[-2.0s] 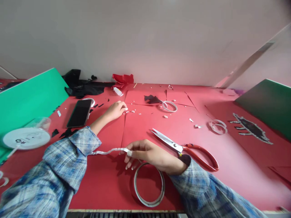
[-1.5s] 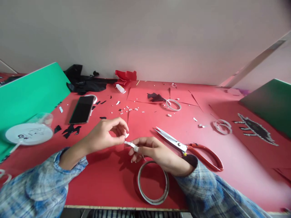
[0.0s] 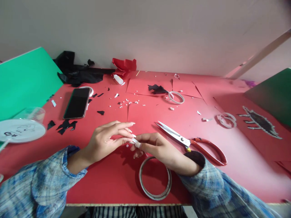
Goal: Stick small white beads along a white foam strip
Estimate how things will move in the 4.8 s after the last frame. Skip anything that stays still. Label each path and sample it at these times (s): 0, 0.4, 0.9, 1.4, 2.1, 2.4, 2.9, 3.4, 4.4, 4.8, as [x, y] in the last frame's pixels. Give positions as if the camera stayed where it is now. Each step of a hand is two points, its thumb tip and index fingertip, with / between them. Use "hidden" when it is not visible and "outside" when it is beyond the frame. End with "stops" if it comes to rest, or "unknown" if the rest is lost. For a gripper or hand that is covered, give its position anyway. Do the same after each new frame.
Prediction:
left hand: [131, 137]/[136, 125] [129, 139]/[135, 123] [132, 135]/[134, 138] [130, 134]/[135, 137] [136, 138]/[138, 134] [132, 135]/[135, 133] [130, 140]/[138, 138] [131, 143]/[135, 146] [127, 135]/[133, 138] [127, 140]/[135, 141]
right hand: [133, 144]/[128, 147] [137, 144]/[128, 145] [141, 141]/[135, 145] [140, 140]/[138, 142] [140, 136]/[143, 145] [150, 130]/[145, 146] [141, 143]/[133, 143] [140, 149]/[127, 151] [140, 144]/[134, 148] [139, 145]/[131, 144]

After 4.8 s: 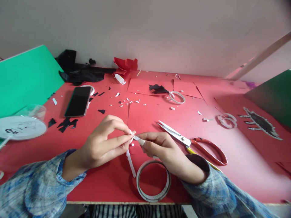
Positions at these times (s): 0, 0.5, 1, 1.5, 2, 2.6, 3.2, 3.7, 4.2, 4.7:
white foam strip with beads: [132, 134] [132, 137] [135, 138] [132, 138] [134, 139] [134, 141] [133, 141] [135, 142] [133, 142] [136, 141]
left hand: [129, 138]/[136, 140] [126, 139]/[137, 141] [129, 143]/[135, 140] [126, 142]/[132, 146] [134, 142]/[136, 138] [135, 144]/[141, 138] [134, 143]/[136, 143] [133, 148]/[139, 145] [133, 146]/[139, 139] [130, 144]/[139, 141]
right hand: [140, 143]/[132, 142] [140, 145]/[129, 143] [138, 142]/[131, 145] [131, 150]/[134, 151] [136, 139]/[141, 147] [141, 135]/[143, 147] [141, 135]/[144, 150] [140, 139]/[144, 151] [144, 138]/[151, 152] [141, 147]/[132, 150]

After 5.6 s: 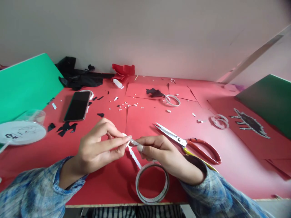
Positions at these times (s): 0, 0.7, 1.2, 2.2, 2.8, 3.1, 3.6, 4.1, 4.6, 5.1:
white foam strip with beads: [130, 143] [132, 140] [132, 140] [132, 143] [131, 142] [132, 144] [131, 141] [130, 140] [126, 144] [123, 150]
left hand: [125, 142]/[133, 140] [125, 144]/[135, 143] [125, 144]/[134, 143] [126, 143]/[135, 140] [126, 151]/[132, 149] [125, 146]/[133, 146] [128, 150]/[131, 146] [124, 138]/[131, 123] [127, 149]/[131, 134] [108, 150]/[118, 146]
right hand: [138, 147]/[129, 150] [140, 151]/[129, 155] [139, 154]/[130, 158] [137, 145]/[132, 153] [136, 146]/[130, 154] [136, 146]/[130, 155] [135, 146]/[132, 156] [139, 138]/[145, 151] [144, 135]/[143, 146] [143, 131]/[140, 150]

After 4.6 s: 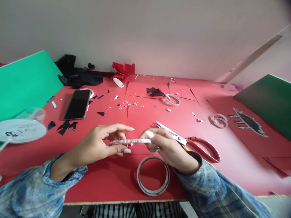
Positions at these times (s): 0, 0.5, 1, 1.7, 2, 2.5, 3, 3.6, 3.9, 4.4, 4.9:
white foam strip with beads: [127, 142] [124, 148] [119, 167] [127, 136] [129, 135] [130, 132] [129, 133] [131, 133] [132, 134] [127, 135] [131, 134]
roll of white tape: [153, 176] [155, 180] [156, 205] [149, 186] [149, 183] [147, 184] [146, 188] [146, 187] [146, 189] [144, 191] [144, 190]
left hand: [128, 147]/[132, 132] [109, 148]/[119, 144] [134, 144]/[133, 143] [128, 135]/[129, 137] [128, 137]/[133, 137] [127, 151]/[140, 144] [126, 146]/[138, 140] [126, 146]/[138, 139] [128, 147]/[138, 140] [124, 130]/[130, 127] [127, 144]/[138, 143]
right hand: [145, 133]/[144, 145] [144, 130]/[141, 148] [137, 179]/[135, 177] [141, 158]/[137, 156] [141, 159]/[138, 157] [135, 161]/[129, 156] [134, 149]/[127, 152] [133, 148]/[129, 155] [134, 149]/[127, 154] [134, 147]/[127, 146] [134, 147]/[128, 153]

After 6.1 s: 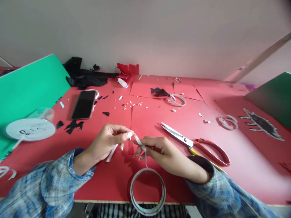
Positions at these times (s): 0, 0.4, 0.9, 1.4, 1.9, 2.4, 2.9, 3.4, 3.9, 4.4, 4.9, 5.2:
left hand: [132, 134]/[133, 137] [128, 126]/[130, 124] [120, 118]/[123, 116] [120, 117]/[122, 115] [121, 118]/[119, 116] [122, 119]/[122, 114] [122, 117]/[120, 114] [120, 117]/[119, 116] [122, 120]/[124, 115] [122, 119]/[122, 106] [122, 119]/[121, 106] [122, 120]/[116, 101]
right hand: [141, 149]/[130, 149] [141, 146]/[131, 142] [142, 146]/[134, 146] [142, 148]/[137, 150] [142, 147]/[137, 150] [142, 148]/[136, 150] [141, 149]/[133, 149] [140, 149]/[135, 152] stops

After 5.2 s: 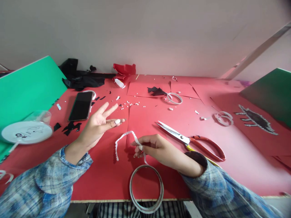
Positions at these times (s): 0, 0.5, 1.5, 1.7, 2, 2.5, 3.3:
white foam strip with beads: [126, 133] [126, 133] [126, 133] [127, 134] [132, 133] [131, 136] [134, 150]
left hand: [119, 120]/[113, 101] [120, 121]/[116, 104] [122, 122]/[118, 108] [127, 127]/[125, 124] [130, 135]/[131, 128] [131, 144]/[137, 123] [131, 151]/[140, 136]
right hand: [138, 148]/[132, 150] [138, 149]/[130, 149] [137, 148]/[132, 150] [135, 147]/[131, 148] [135, 146]/[129, 146] [134, 150]/[128, 156] [135, 156]/[133, 166]

